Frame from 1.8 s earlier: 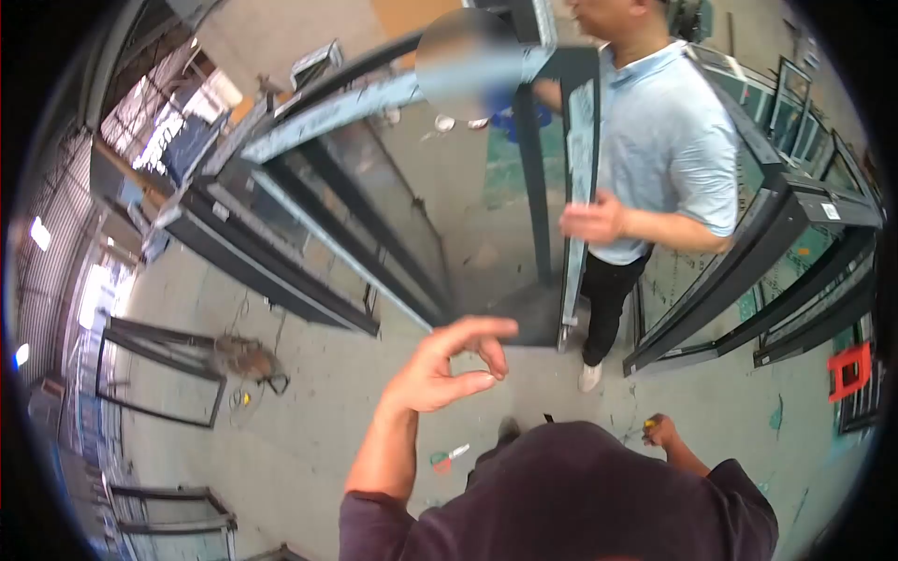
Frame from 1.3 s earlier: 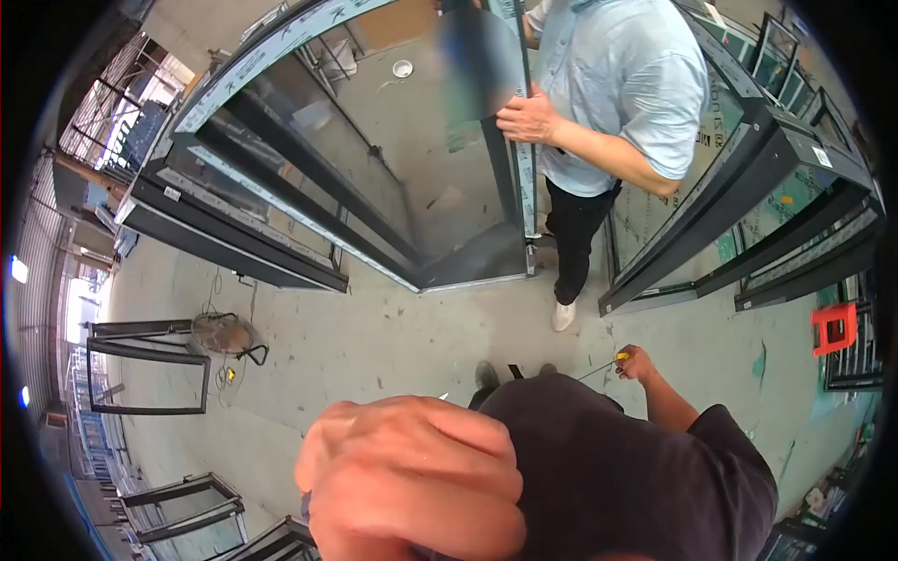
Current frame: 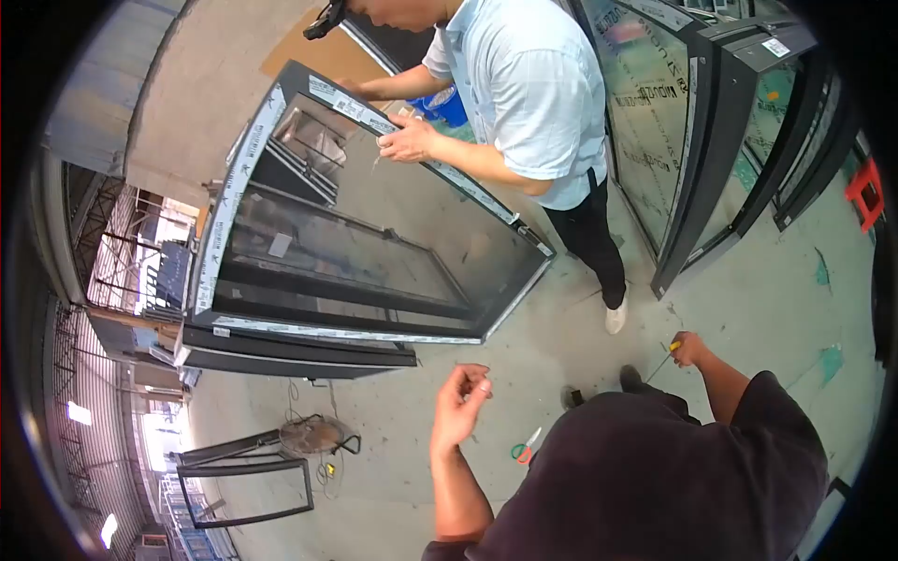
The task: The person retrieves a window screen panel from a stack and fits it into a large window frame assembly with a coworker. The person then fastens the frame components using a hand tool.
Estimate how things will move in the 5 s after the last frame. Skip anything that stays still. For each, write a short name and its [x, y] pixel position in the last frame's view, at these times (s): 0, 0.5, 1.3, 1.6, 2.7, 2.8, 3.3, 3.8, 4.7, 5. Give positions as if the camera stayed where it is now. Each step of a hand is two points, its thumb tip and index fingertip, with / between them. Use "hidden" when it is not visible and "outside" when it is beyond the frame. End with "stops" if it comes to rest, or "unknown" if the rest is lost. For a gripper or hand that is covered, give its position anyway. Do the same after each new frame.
yellow-handled screwdriver: [672, 348] [663, 352] [676, 348] [653, 357] [538, 393] [542, 385] [555, 402] [624, 397] [589, 433] [611, 437]
left hand: [489, 382]/[487, 372] [506, 393]/[504, 386] [524, 397]/[516, 392] [508, 424]/[505, 423] [459, 455]/[462, 459] [448, 452]/[453, 456] [442, 457]/[446, 459] [505, 496]/[507, 499] [503, 510]/[507, 511] [505, 515]/[508, 518]
right hand: [669, 356]/[672, 350] [663, 359]/[660, 353] [676, 356]/[674, 345] [681, 364]/[675, 353] [533, 406]/[539, 394] [536, 403]/[543, 390] [549, 421]/[556, 411] [616, 419]/[621, 410] [585, 449]/[588, 442] [606, 448]/[612, 442]

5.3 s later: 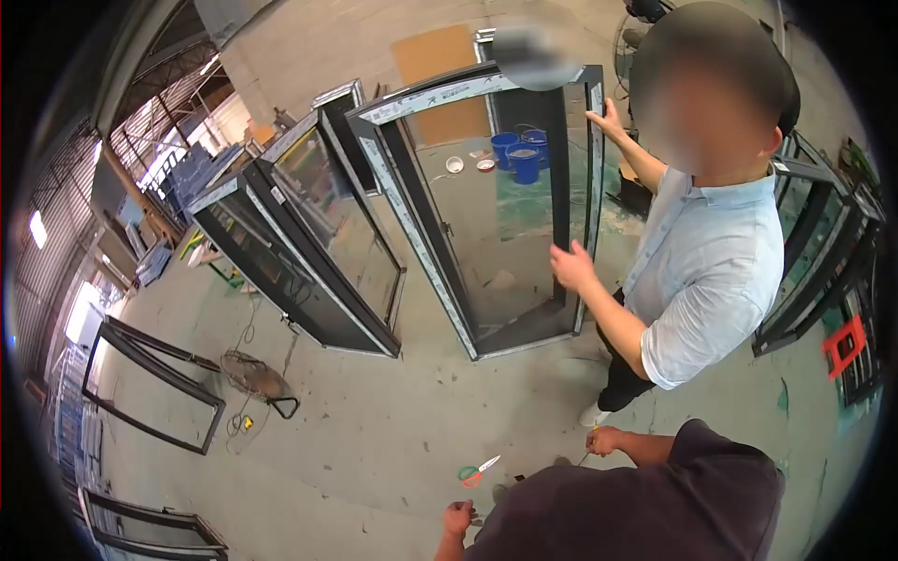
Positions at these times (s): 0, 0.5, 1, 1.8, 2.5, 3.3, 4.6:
yellow-handled screwdriver: [591, 442] [591, 461] [609, 459] [619, 455] [625, 448] [481, 379] [441, 372]
left hand: [471, 500]/[470, 506] [455, 500]/[453, 505] [473, 498]/[471, 502] [492, 508]/[489, 513] [487, 500]/[484, 506] [378, 420]/[380, 426] [383, 183]/[385, 171]
right hand: [586, 452]/[590, 450] [578, 478]/[583, 474] [600, 472]/[603, 470] [613, 461]/[615, 460] [624, 454]/[622, 451] [477, 386]/[481, 380] [427, 370]/[432, 373]

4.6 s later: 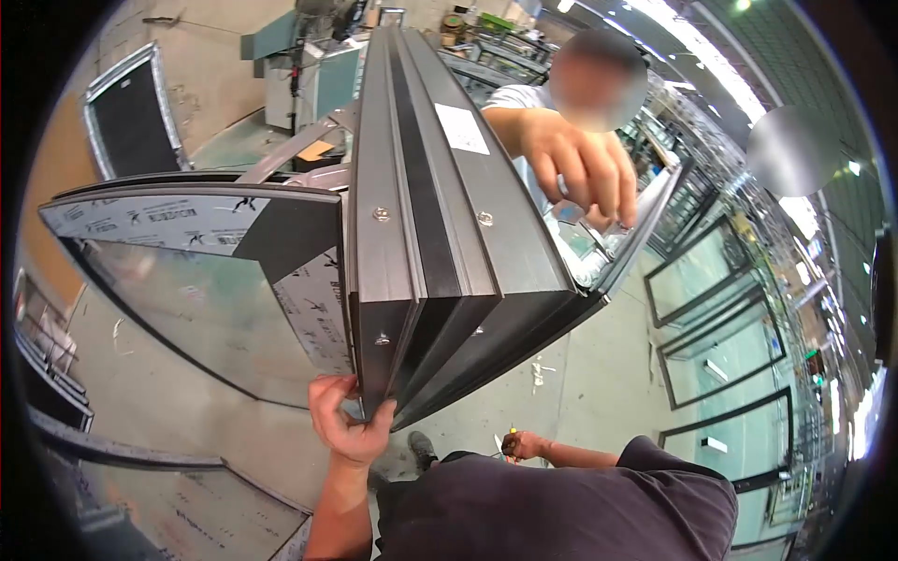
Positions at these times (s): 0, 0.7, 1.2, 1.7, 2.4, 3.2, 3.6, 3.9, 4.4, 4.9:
yellow-handled screwdriver: [509, 440] [526, 434] [567, 372] [578, 350] [594, 309] [633, 389] [595, 359] [565, 347] [511, 367] [509, 321]
dark-framed mesh screen panel: [589, 288] [589, 288] [589, 288] [605, 264] [622, 279] [717, 334] [593, 492] outside outside [595, 494]
left hand: [399, 400]/[349, 381] [390, 408]/[346, 390] [619, 436]/[634, 432] [670, 229]/[693, 189] [688, 213]/[691, 207] [757, 353]/[786, 374] [732, 551]/outside outside unknown
right hand: [504, 455]/[502, 452] [521, 442]/[520, 439] [573, 375]/[583, 347] [580, 351]/[578, 347] [592, 305]/[586, 300] [631, 388]/[626, 392] [594, 362]/[585, 359] [562, 349]/[555, 344] [513, 367]/[511, 361] [511, 327]/[510, 316]

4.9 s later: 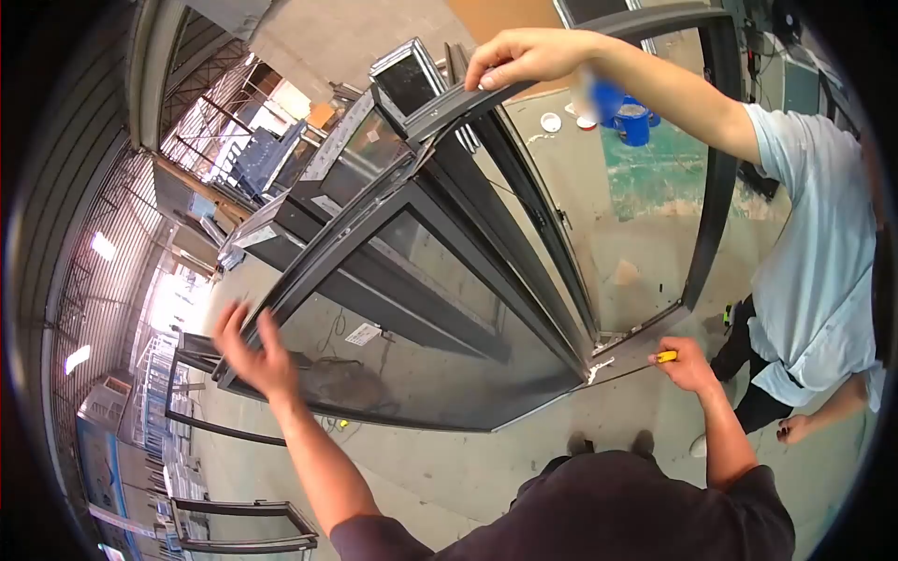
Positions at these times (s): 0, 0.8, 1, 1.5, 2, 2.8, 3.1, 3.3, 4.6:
yellow-handled screwdriver: [659, 359] [653, 308] [571, 261] [451, 200] [450, 202] [470, 230] [587, 381] [633, 400] [670, 423]
dark-framed mesh screen panel: [400, 323] [392, 339] [393, 337] [385, 339] [401, 328] [390, 336] [384, 338] [381, 339] [459, 338]
left hand: [263, 311]/[246, 305] [323, 241]/[318, 244] [328, 241]/[325, 246] [330, 241]/[324, 246] [334, 238]/[329, 247] [333, 239]/[327, 247] [330, 242]/[324, 250] [330, 241]/[322, 251] [328, 228]/[308, 255]
right hand: [653, 361]/[667, 360] [637, 304]/[651, 296] [540, 247]/[548, 236] [419, 188]/[424, 180] [424, 187]/[429, 179] [439, 206]/[445, 202] [572, 375]/[578, 364] [629, 400]/[632, 390] [664, 432]/[670, 428]

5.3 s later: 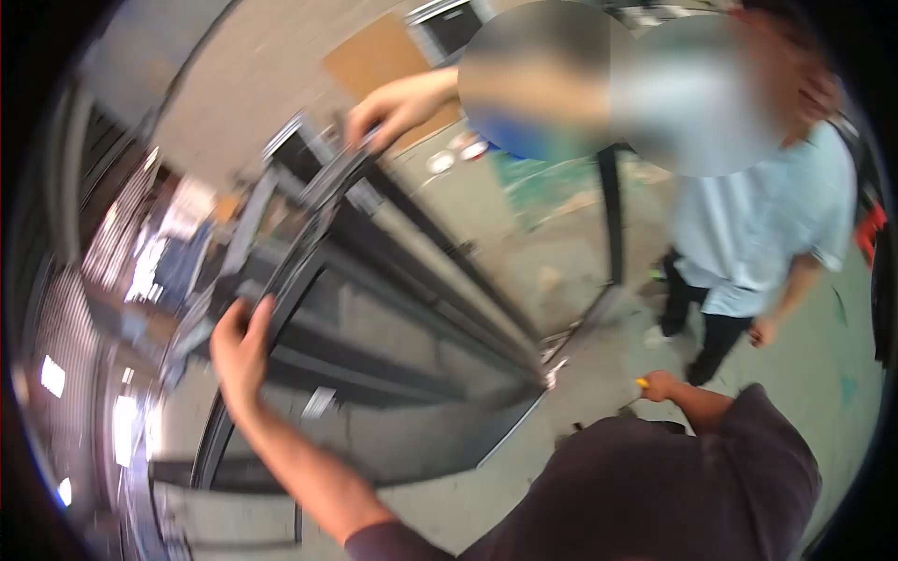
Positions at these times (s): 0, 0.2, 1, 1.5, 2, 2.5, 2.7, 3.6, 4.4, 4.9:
yellow-handled screwdriver: [641, 387] [643, 386] [626, 387] [638, 386] [640, 387] [643, 388] [643, 387] [575, 330] [633, 408] [641, 369]
dark-framed mesh screen panel: [358, 379] [348, 392] [344, 390] [337, 392] [334, 397] [337, 396] [338, 396] [334, 397] [363, 385] [331, 397]
right hand: [641, 396]/[644, 392] [642, 391]/[645, 387] [368, 151]/[355, 153] [630, 387]/[633, 380] [639, 396]/[644, 390] [642, 395]/[647, 390] [641, 392]/[647, 389] [568, 325]/[558, 321] [638, 416]/[640, 414] [642, 379]/[646, 378]

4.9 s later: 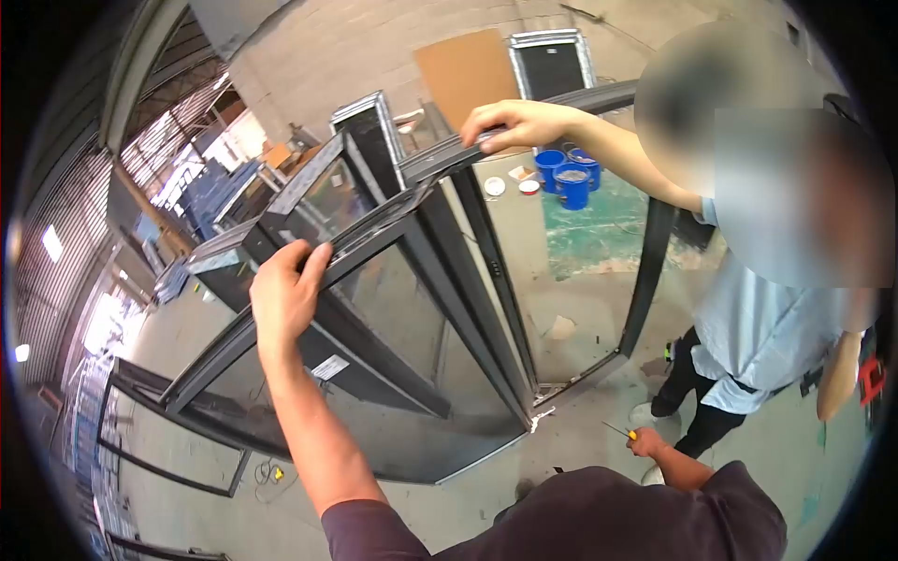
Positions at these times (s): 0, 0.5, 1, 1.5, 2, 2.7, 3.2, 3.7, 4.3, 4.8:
yellow-handled screwdriver: [629, 435] [613, 434] [626, 452] [594, 470] [623, 449] [622, 441] [615, 442] stops
dark-framed mesh screen panel: [362, 362] [350, 369] [348, 369] [327, 396] [332, 397] [350, 394] [348, 390] [351, 386] [358, 363] [360, 362]
left hand: [325, 248]/[308, 271] [326, 249]/[308, 270] [326, 248]/[311, 268] [325, 251]/[314, 260] [322, 251]/[313, 261] [200, 341]/[202, 358] stops
right hand: [627, 444]/[631, 445] [612, 443]/[617, 442] [628, 463]/[633, 462] [523, 191]/[512, 185] [612, 429]/[614, 427] [617, 445]/[622, 445] [614, 450]/[617, 447] stops

